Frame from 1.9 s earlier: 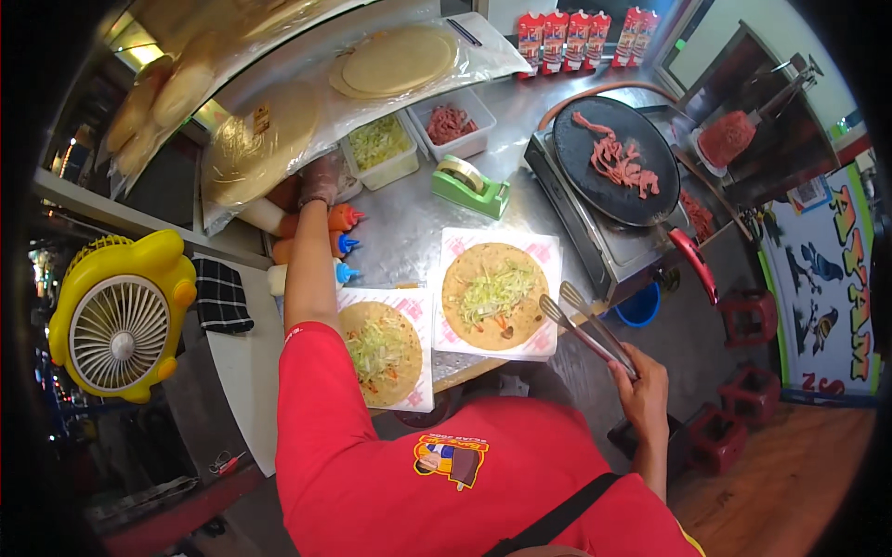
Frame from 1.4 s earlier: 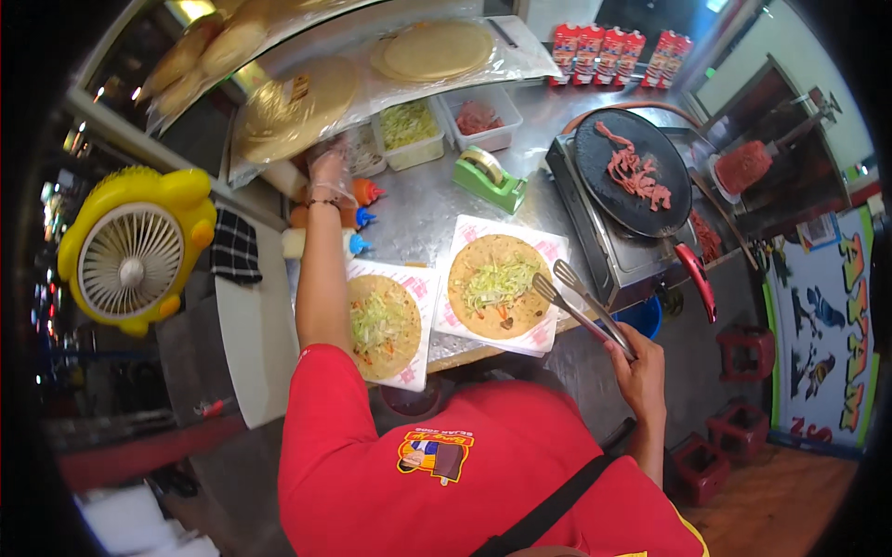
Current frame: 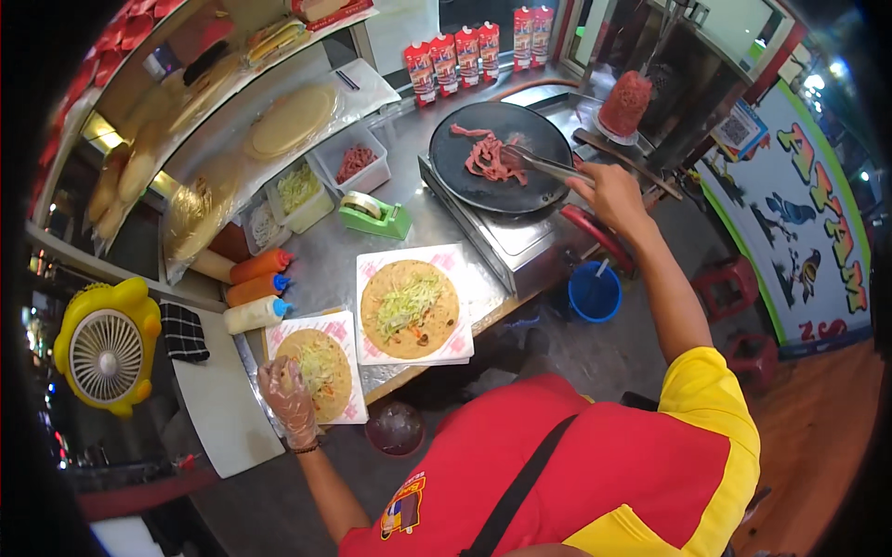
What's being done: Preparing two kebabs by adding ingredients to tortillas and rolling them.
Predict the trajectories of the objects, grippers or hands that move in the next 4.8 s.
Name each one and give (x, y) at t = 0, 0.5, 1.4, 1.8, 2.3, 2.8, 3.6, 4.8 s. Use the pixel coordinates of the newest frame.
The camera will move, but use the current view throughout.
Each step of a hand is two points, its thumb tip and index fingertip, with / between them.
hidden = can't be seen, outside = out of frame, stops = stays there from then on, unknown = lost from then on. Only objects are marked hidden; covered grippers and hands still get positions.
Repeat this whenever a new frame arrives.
metal tongs: (546, 164) (621, 143) (646, 166) (656, 152) (577, 151) (454, 291) (471, 296) (644, 193)
portion of dark red kebab meat: hidden hidden (592, 168) (608, 144) (512, 156) (420, 318) (426, 314) (420, 320)
left hand: (296, 361)/(291, 357) (436, 303)/(425, 294) (592, 173)/(588, 159) (606, 147)/(603, 138) (510, 166)/(506, 154) (413, 331)/(402, 313) (409, 325)/(401, 310) (406, 327)/(392, 308)
right hand: (576, 171)/(587, 165) (639, 144)/(638, 139) (668, 165)/(667, 170) (680, 154)/(679, 159) (622, 151)/(625, 152) (485, 283)/(486, 265) (504, 302)/(512, 286) (652, 198)/(663, 202)

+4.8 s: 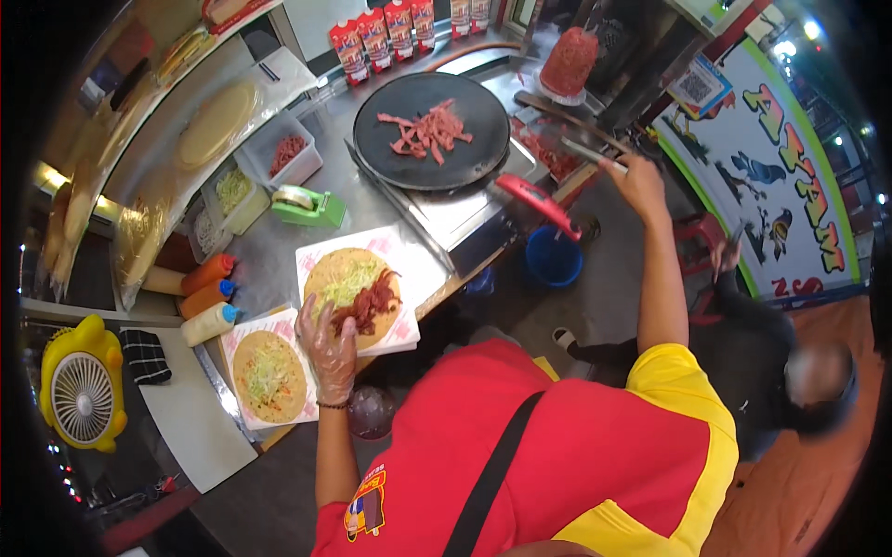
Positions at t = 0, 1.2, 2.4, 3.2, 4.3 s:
metal tongs: (592, 155) (589, 138) (395, 261) (332, 287) (408, 308)
left hand: (350, 318)/(333, 300) (321, 339)/(310, 330) (333, 307)/(322, 296) (275, 378)/(267, 375) (334, 322)/(328, 314)
right hand: (601, 159)/(614, 163) (617, 154)/(623, 163) (423, 251)/(432, 238) (363, 285)/(373, 267) (441, 304)/(438, 284)

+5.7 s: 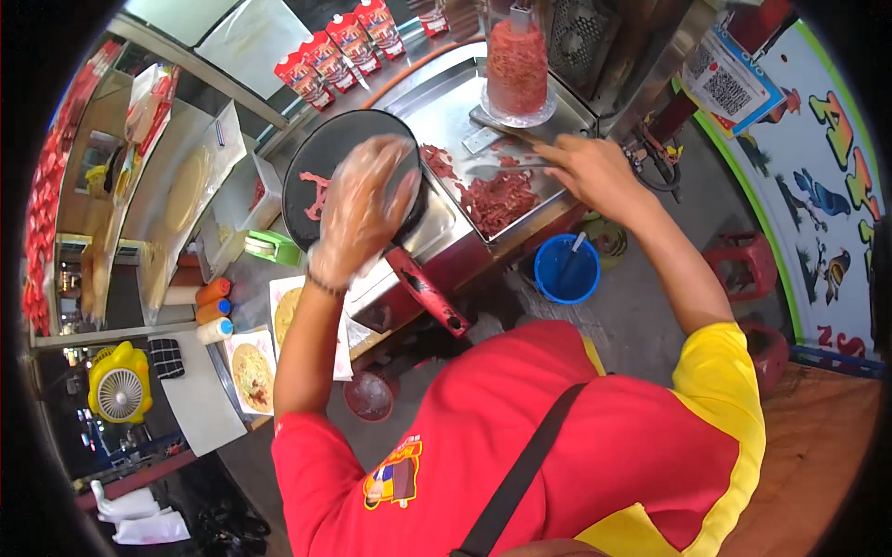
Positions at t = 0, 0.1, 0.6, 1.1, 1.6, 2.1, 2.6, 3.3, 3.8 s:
metal tongs: (519, 163) (526, 167) (549, 182) (571, 149) (329, 189) (259, 369) (264, 370) (268, 366) (258, 353)
portion of dark red kebab meat: hidden hidden (507, 193) (505, 147) (271, 216) (247, 380) (257, 385) (259, 388) (266, 381)
left hand: (410, 177)/(410, 144) (445, 167)/(442, 137) (489, 208)/(491, 185) (500, 146)/(506, 128) (267, 216)/(281, 182) (249, 378)/(245, 368) (264, 392)/(252, 380) (253, 378)/(247, 373) (256, 386)/(246, 379)
right hand: (556, 174)/(546, 153) (557, 176)/(551, 155) (577, 174)/(593, 177) (611, 154)/(618, 158) (376, 190)/(412, 186) (268, 362)/(281, 353) (276, 367)/(275, 352) (283, 364)/(287, 353) (266, 351)/(277, 343)

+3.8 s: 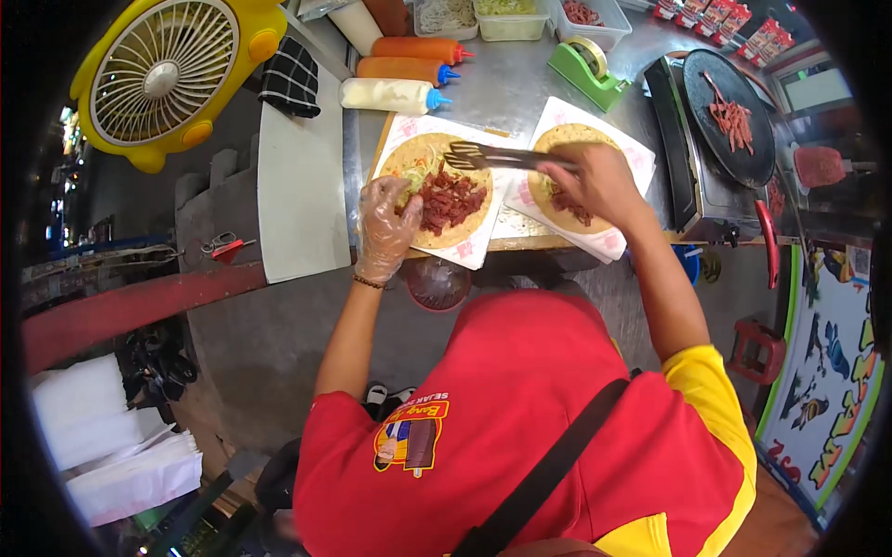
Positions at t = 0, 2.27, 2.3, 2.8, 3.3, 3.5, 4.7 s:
metal tongs: (509, 157) (514, 202) (513, 202) (538, 199) (582, 181) (694, 167) (765, 142)
portion of dark red kebab meat: (449, 201) (443, 203) (440, 204) (454, 199) (430, 204) (422, 202) (450, 197)
left hand: (419, 199)/(411, 181) (428, 207)/(410, 189) (435, 208)/(416, 188) (455, 212)/(449, 184) (488, 196)/(480, 174) (499, 207)/(493, 195) (445, 181)/(438, 178)
right hand: (546, 165)/(557, 166) (558, 213)/(561, 199) (562, 211)/(565, 197) (575, 212)/(580, 198) (633, 202)/(633, 197) (731, 214)/(725, 215) (778, 166)/(784, 163)

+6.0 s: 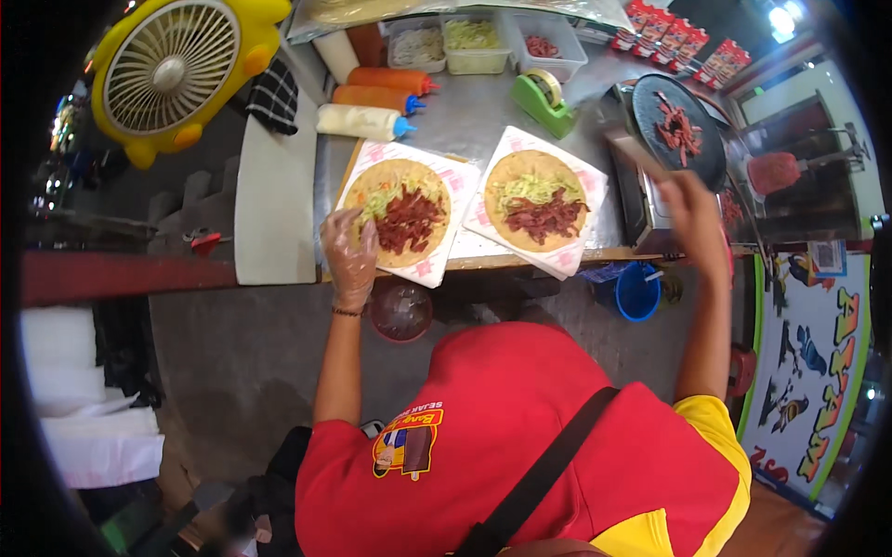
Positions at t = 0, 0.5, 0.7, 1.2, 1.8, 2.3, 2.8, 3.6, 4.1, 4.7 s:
metal tongs: (634, 150) (719, 156) (710, 137) (689, 122) (725, 168) (691, 132) (727, 156) (732, 154) (697, 144) (740, 200)
pink meat strips: (677, 130) (677, 133) (676, 129) (681, 130) (691, 144) (679, 123) (680, 143) (680, 129) (672, 142) (686, 142)
left hand: (377, 221)/(367, 208) (434, 225)/(427, 215) (505, 250)/(497, 244) (523, 300)/(520, 302) (491, 330)/(478, 331) (501, 319)/(492, 322) (485, 340)/(478, 343) (466, 310)/(463, 307) (466, 298)/(458, 302) (500, 352)/(497, 353)
right hand: (658, 185)/(661, 179) (726, 171)/(733, 176) (720, 151)/(725, 152) (709, 145)/(710, 135) (741, 185)/(742, 168) (707, 155)/(709, 150) (737, 172)/(733, 171) (734, 165)/(739, 168) (718, 154)/(719, 150) (749, 219)/(750, 214)

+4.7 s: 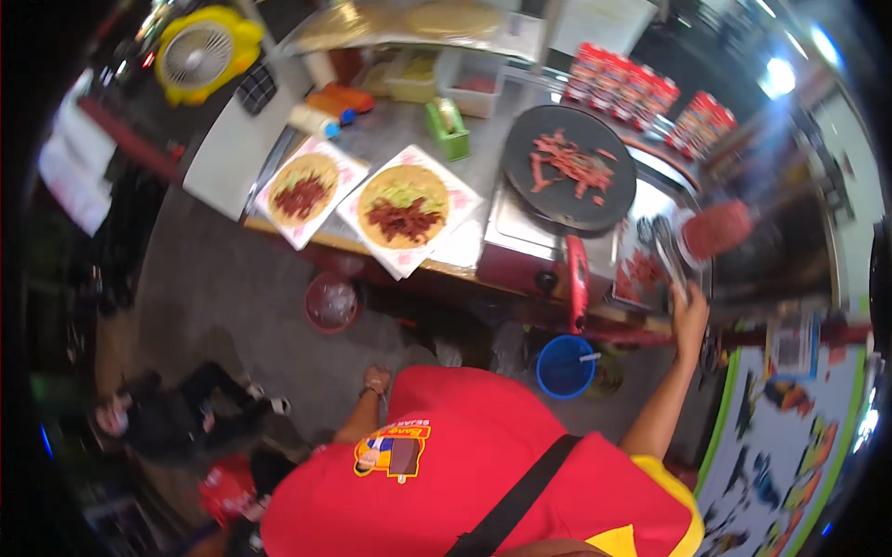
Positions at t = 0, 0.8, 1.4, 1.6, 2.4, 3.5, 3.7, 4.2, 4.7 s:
red-capped orange sauce bottle: (348, 97) (340, 93) (393, 108) (402, 125) (417, 178) (404, 147) (412, 190) (314, 129) (267, 161)
left hand: (386, 367)/(386, 368) (320, 331)/(322, 334) (305, 322)/(308, 327) (322, 267)/(331, 270) (361, 203)/(359, 193) (290, 218)/(291, 221) (297, 266)/(296, 271) (288, 294)/(288, 303) (296, 361)/(295, 364)
right hand: (675, 280)/(682, 278) (371, 97)/(377, 92) (398, 127)/(419, 113) (413, 136)/(433, 125) (416, 189)/(441, 166) (408, 176)/(420, 166) (423, 195)/(437, 183) (328, 137)/(350, 125) (277, 174)/(288, 150)

